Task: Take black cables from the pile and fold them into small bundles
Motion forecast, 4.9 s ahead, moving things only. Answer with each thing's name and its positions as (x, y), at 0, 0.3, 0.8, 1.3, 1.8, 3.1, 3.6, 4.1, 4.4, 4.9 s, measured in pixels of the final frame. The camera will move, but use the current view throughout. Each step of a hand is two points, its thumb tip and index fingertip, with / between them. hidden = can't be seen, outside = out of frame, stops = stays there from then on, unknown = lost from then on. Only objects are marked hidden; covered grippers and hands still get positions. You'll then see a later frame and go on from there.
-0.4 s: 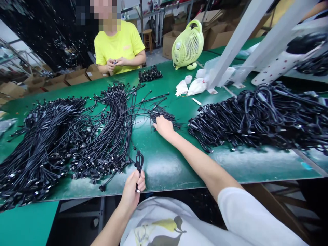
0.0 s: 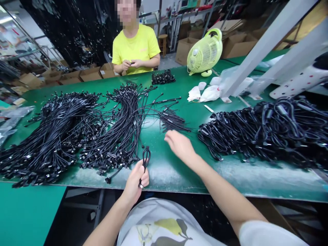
black cable: (145, 165) (152, 164) (142, 195) (140, 165) (138, 177) (175, 165) hidden hidden hidden hidden
black twist tie: (165, 136) (150, 170) (145, 169) (141, 167) (139, 173) hidden hidden hidden hidden hidden
left hand: (145, 165)/(149, 163) (151, 170)/(153, 169) (150, 194)/(146, 196) (140, 171)/(145, 168) (134, 165)/(145, 178) (163, 173)/(167, 172) (123, 150)/(125, 144) (112, 132)/(111, 132) (109, 135)/(108, 134) (101, 133)/(106, 132)
right hand: (165, 140)/(164, 140) (152, 178)/(151, 178) (148, 197)/(151, 195) (143, 164)/(144, 169) (144, 177)/(146, 182) (173, 150)/(175, 143) unknown

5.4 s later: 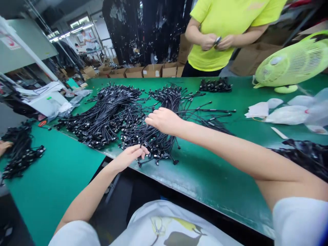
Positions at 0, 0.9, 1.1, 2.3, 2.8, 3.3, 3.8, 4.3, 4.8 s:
black cable: (145, 135) (154, 152) (157, 142) (120, 138) (149, 157) (176, 152) (177, 168) (185, 168) (181, 178)
left hand: (144, 148)/(147, 152) (151, 159)/(156, 160) (135, 148)/(144, 158) (79, 145)/(85, 147) (132, 147)/(138, 147) (168, 142)/(173, 156) (183, 172)/(175, 181) (186, 167)/(188, 176) (185, 177)/(179, 183)
right hand: (149, 122)/(149, 124) (158, 151)/(163, 151) (174, 140)/(175, 142) (148, 139)/(145, 134) (164, 169)/(172, 175) (179, 140)/(179, 147) (183, 150)/(180, 152) (191, 136)/(185, 145) (184, 179)/(185, 180)

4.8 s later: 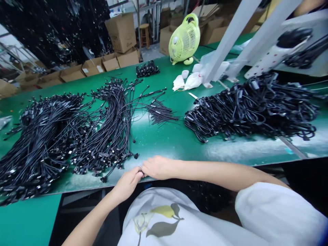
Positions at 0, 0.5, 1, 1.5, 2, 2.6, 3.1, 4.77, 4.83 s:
black cable: (141, 172) (139, 151) (143, 151) (134, 154) (130, 173) (121, 157) (125, 174) (310, 66) (277, 81)
black twist tie: hidden (178, 124) (148, 152) (130, 159) (126, 158) (121, 158) (124, 171) hidden hidden
left hand: (141, 170)/(140, 178) (139, 155)/(139, 161) (142, 154)/(145, 150) (134, 158)/(139, 152) (135, 163)/(136, 166) (107, 153)/(123, 153) (108, 155)/(129, 159) (152, 163)/(154, 157) (156, 169)/(158, 163)
right hand: (143, 171)/(146, 170) (178, 128)/(179, 127) (151, 153)/(150, 152) (137, 166)/(136, 166) (137, 169)/(135, 170) (123, 156)/(130, 160) (125, 171)/(133, 176) (282, 84)/(299, 75) (267, 87)/(287, 82)

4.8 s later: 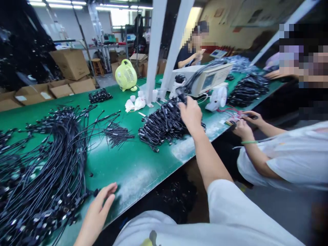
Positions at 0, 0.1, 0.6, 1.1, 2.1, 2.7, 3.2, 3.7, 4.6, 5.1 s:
black cable: (182, 97) (175, 104) hidden hidden hidden hidden hidden hidden hidden hidden
black cable: hidden hidden hidden hidden outside (60, 215) (35, 194) (34, 221) (71, 223) (70, 218)
left hand: (112, 196)/(115, 187) (118, 201)/(120, 192) (54, 214)/(55, 197) (46, 203)/(42, 193) outside (14, 237)/(25, 220) outside outside (44, 225)/(64, 232) (45, 226)/(57, 245)
right hand: (176, 107)/(181, 101) (172, 108)/(180, 104) (166, 114)/(169, 107) (74, 150)/(74, 147) (11, 106)/(32, 103) (86, 188)/(90, 187) (84, 161)/(89, 160) unknown

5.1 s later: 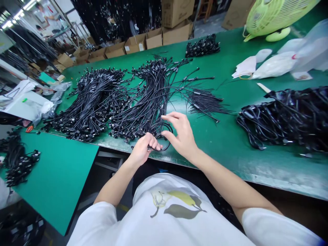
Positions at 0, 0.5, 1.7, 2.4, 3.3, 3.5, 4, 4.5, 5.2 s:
black cable: (162, 136) (162, 138) (168, 148) (171, 146) (178, 151) (179, 161) (184, 156) (181, 156) (178, 147)
left hand: (150, 130)/(151, 144) (154, 133)/(155, 141) (174, 156)/(176, 149) (172, 141)/(175, 151) (180, 149)/(177, 158) (179, 160)/(175, 167) (186, 154)/(180, 166) (184, 154)/(178, 163) (177, 150)/(172, 157)
right hand: (159, 130)/(160, 118) (160, 121)/(162, 118) (165, 119)/(162, 124) (164, 120)/(165, 122) (180, 152)/(183, 151) (186, 159)/(188, 162) (188, 157)/(194, 156) (188, 152)/(183, 153) (195, 133)/(193, 132)

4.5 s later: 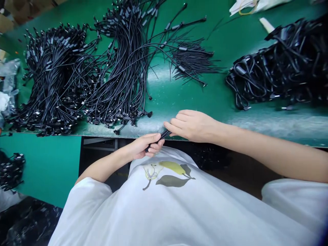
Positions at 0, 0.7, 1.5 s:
black cable: (162, 136) (161, 125) (155, 118)
left hand: (164, 135)/(160, 144) (159, 129)/(156, 137) (154, 121)/(154, 130)
right hand: (169, 131)/(165, 131) (177, 107)/(176, 105) (203, 86)/(203, 88)

